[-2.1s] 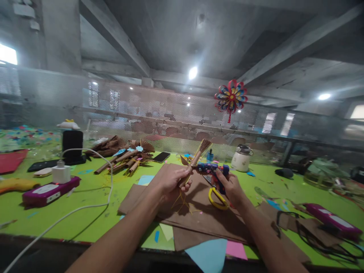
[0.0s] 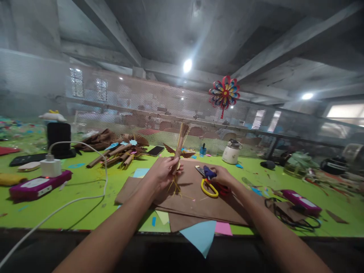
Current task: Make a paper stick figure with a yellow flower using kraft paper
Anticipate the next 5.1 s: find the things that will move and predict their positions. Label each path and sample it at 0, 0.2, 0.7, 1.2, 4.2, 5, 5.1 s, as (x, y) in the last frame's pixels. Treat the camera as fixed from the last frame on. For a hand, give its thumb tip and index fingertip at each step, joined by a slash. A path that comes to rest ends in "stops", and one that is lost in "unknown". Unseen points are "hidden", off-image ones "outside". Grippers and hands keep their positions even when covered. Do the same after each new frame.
rolled kraft paper stick figure with yellow string: (177, 155) (177, 156) (177, 156) (174, 158) (189, 163) stops
blue hot glue gun: (210, 174) (208, 177) (218, 179) stops
yellow paper flower: hidden hidden hidden (183, 166) (191, 166) (187, 164) (188, 164)
left hand: (181, 159)/(178, 161) (181, 159)/(178, 160) (180, 159)/(182, 160) (177, 157)/(178, 157) (191, 168)/(189, 173) (188, 164)/(185, 172) (187, 164)/(185, 172)
right hand: (211, 181)/(208, 173) (212, 179)/(209, 171) (178, 166)/(176, 171) (186, 166)/(186, 170) (194, 162)/(195, 173) stops

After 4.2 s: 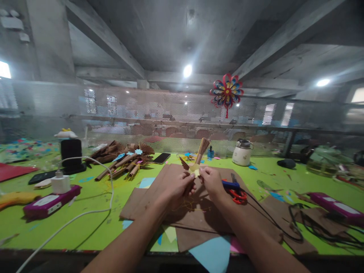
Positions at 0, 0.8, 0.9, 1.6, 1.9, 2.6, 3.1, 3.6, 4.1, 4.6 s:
rolled kraft paper stick figure with yellow string: (195, 170) (194, 168) (195, 168) (194, 168) (194, 168) (193, 166) (195, 165) (196, 166) (192, 165) (187, 165)
yellow paper flower: (197, 173) (193, 171) (193, 171) (193, 169) (193, 169) (193, 169) (193, 167) (195, 168) (190, 165) (187, 164)
left hand: (197, 175)/(195, 180) (193, 171)/(192, 180) (193, 171)/(191, 180) (194, 175)/(193, 182) (196, 176)/(194, 180) (196, 175)/(193, 178) (196, 174)/(195, 179) (198, 178)/(194, 179) (191, 173)/(191, 177) (189, 177)/(187, 174)
right hand: (200, 168)/(202, 180) (199, 170)/(200, 181) (200, 168)/(201, 180) (195, 168)/(203, 157) (196, 167)/(204, 158) (200, 163)/(204, 160) (196, 167)/(201, 162) (203, 163)/(204, 161) (206, 164)/(206, 170) (211, 161)/(210, 162)

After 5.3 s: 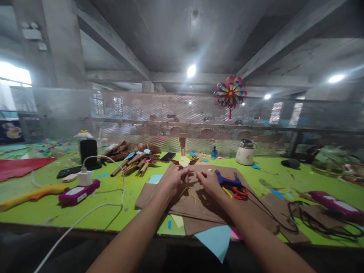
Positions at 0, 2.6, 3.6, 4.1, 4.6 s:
rolled kraft paper stick figure with yellow string: (184, 164) (186, 161) (178, 157) stops
yellow paper flower: (184, 161) hidden (176, 155) stops
right hand: (197, 172)/(198, 180) (186, 177)/(188, 183) (191, 175)/(191, 177) (195, 182)/(190, 178) (187, 179)/(186, 180)

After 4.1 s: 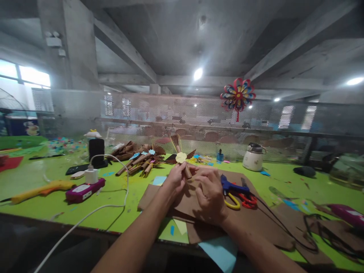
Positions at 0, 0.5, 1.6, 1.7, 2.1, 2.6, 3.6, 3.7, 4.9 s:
left hand: (189, 161)/(191, 165) (189, 162)/(189, 165) (192, 164)/(191, 166) (191, 163)/(191, 165) (192, 163)/(192, 165) (193, 163)/(194, 164) (186, 157)/(187, 161) (186, 157)/(187, 160) (182, 158)/(184, 158)
right hand: (200, 185)/(195, 181) (192, 181)/(191, 182) (197, 180)/(196, 181) (201, 178)/(201, 180) (197, 185)/(194, 179) (189, 184)/(187, 188) (186, 186)/(184, 200) (186, 187)/(183, 200) (183, 194)/(187, 205)

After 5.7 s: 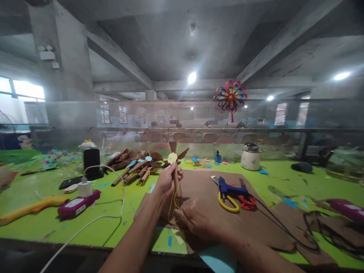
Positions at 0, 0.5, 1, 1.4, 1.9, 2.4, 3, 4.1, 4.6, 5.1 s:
rolled kraft paper stick figure with yellow string: (175, 168) (171, 168) (174, 167) (185, 170) (187, 171) (188, 172) (193, 175) (182, 172) (180, 168) (188, 165)
yellow paper flower: (172, 159) (168, 159) (172, 158) (185, 161) (189, 163) (190, 163) (197, 168) (182, 162) (178, 159) (187, 155)
left hand: (178, 163)/(177, 164) (174, 165)/(175, 164) (176, 164)/(179, 163) (191, 169)/(189, 170) (192, 172)/(193, 169) (193, 172)/(193, 168) (197, 177)/(198, 170) (187, 169)/(184, 164) (184, 166)/(184, 166) (196, 177)/(194, 178)

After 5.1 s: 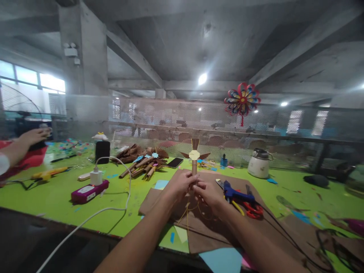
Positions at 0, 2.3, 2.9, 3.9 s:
rolled kraft paper stick figure with yellow string: (195, 165) (148, 160) stops
yellow paper flower: (195, 155) (152, 152) stops
right hand: (190, 187)/(194, 193) (204, 177)/(206, 184) outside/(223, 247) outside

